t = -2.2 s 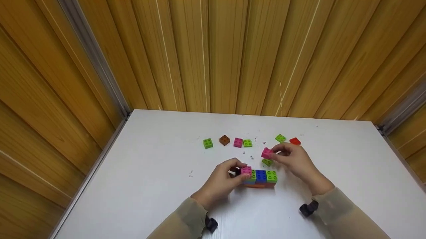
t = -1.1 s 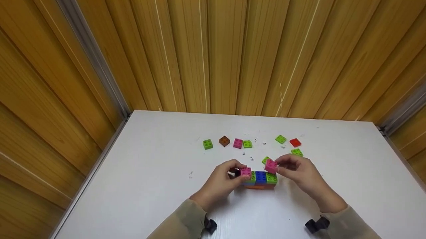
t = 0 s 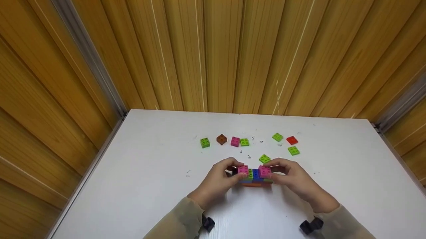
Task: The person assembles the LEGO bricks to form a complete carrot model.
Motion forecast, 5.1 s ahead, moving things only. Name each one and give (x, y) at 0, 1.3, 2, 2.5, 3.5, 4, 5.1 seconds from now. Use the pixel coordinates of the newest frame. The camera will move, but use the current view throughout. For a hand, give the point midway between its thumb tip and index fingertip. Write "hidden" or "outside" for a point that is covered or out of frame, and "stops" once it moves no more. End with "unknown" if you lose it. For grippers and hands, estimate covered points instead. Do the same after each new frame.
left hand: (249, 173) (249, 173) (249, 173) (249, 173) (210, 142) (208, 145) (212, 145)

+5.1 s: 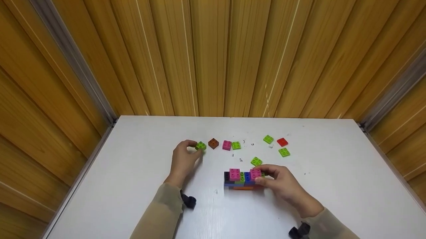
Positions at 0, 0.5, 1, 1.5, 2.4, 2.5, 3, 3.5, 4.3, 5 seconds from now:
lime green LEGO brick: (201, 146) (205, 147) (210, 147) (220, 150) (238, 165) (239, 167) (243, 171) (243, 176) stops
left hand: (204, 149) (208, 150) (212, 150) (221, 153) (240, 167) (241, 169) (245, 173) (245, 177) (246, 180) (246, 181)

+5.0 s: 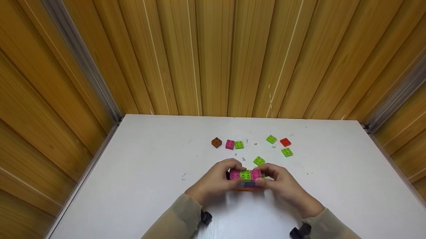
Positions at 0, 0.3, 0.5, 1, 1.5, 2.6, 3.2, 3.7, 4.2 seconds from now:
left hand: (248, 179) (249, 178) (250, 177) (251, 178) (250, 175) (220, 141) (221, 145) (224, 148) (227, 149)

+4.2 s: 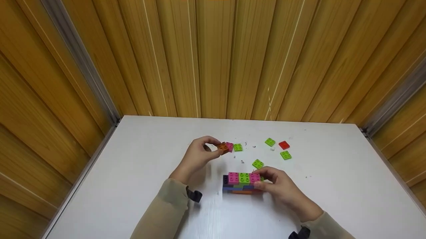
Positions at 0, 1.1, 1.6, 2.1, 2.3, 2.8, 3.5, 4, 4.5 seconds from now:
brown LEGO brick: (223, 147) (239, 174) stops
left hand: (226, 152) (243, 178) stops
right hand: (256, 180) (257, 181) (256, 181) (256, 181) (257, 181) (256, 181) (257, 181) (256, 181) (254, 172)

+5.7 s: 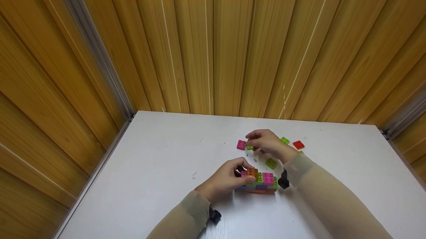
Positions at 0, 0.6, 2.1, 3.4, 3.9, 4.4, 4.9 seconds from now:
pink LEGO brick: (242, 145) (241, 145) (271, 160) (268, 173) (266, 175) stops
right hand: (250, 142) (246, 144) (274, 160) (269, 174) stops

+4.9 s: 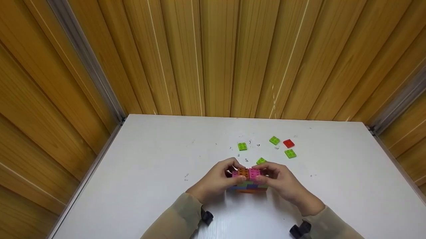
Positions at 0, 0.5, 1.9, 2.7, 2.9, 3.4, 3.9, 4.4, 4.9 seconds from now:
flat lime green LEGO plate: (242, 146) (242, 146) (242, 146) (243, 146) (243, 147) (238, 151) (233, 156) (232, 160) (236, 169)
left hand: (249, 177) (249, 177) (242, 146) (246, 150) (245, 151) (242, 155) (237, 160) (238, 164) (242, 172)

